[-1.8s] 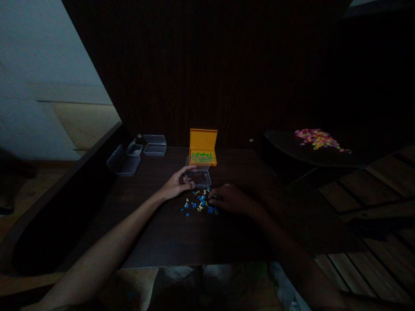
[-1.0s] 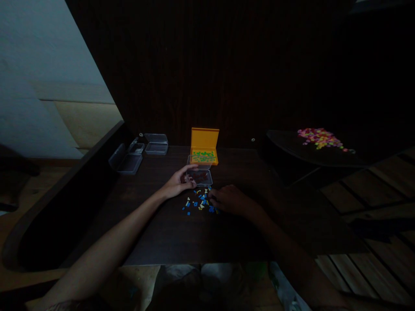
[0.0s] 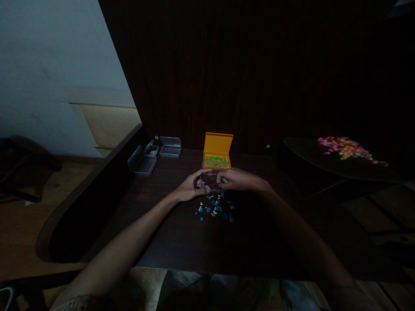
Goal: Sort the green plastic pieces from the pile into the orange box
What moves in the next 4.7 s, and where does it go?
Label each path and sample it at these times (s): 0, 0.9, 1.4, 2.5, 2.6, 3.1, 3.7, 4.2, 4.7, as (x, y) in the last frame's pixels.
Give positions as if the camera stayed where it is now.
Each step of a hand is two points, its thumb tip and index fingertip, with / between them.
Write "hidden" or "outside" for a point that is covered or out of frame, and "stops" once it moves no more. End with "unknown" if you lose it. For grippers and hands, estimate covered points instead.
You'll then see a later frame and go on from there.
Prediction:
right hand: (221, 187)/(220, 187) (220, 186)/(219, 186) (221, 185)/(217, 186) (225, 180)/(220, 182) stops

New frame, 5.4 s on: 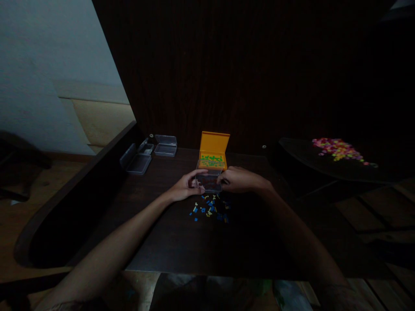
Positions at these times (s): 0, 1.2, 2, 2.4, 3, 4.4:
right hand: (222, 187)/(219, 189) (222, 189)/(218, 192) (222, 188)/(211, 187) (223, 191)/(213, 192) (224, 192)/(217, 191) (215, 193)/(208, 181)

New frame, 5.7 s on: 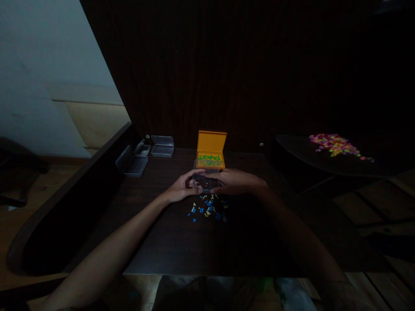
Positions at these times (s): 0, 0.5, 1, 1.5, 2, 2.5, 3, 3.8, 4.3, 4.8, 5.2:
right hand: (212, 193)/(202, 180) (207, 195)/(198, 184) (208, 196)/(203, 189) (204, 196)/(201, 188) (204, 193)/(199, 187) (202, 194)/(199, 184) (211, 197)/(204, 193) (207, 193)/(201, 183) (210, 199)/(203, 193) (209, 196)/(202, 187) (210, 197)/(201, 187)

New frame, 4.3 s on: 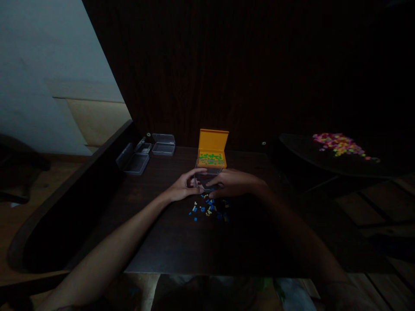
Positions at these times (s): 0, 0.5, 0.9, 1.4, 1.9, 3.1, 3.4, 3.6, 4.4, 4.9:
right hand: (211, 198)/(204, 192) (211, 195)/(203, 187) stops

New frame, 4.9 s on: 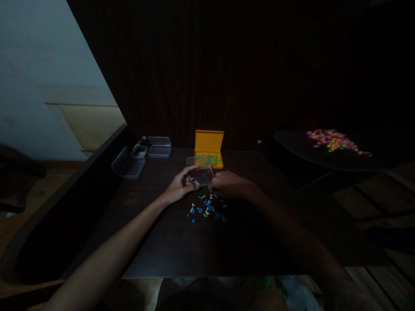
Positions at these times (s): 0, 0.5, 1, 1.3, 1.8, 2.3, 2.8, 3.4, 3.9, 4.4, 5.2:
right hand: (217, 191)/(214, 196) (217, 191)/(215, 195) (218, 193)/(216, 195) (217, 193)/(218, 195) (219, 193)/(217, 197) (217, 195)/(217, 197) (219, 186)/(218, 188) (213, 183)/(211, 184) (210, 181)/(206, 183) (210, 179)/(203, 182) (208, 179)/(204, 180)

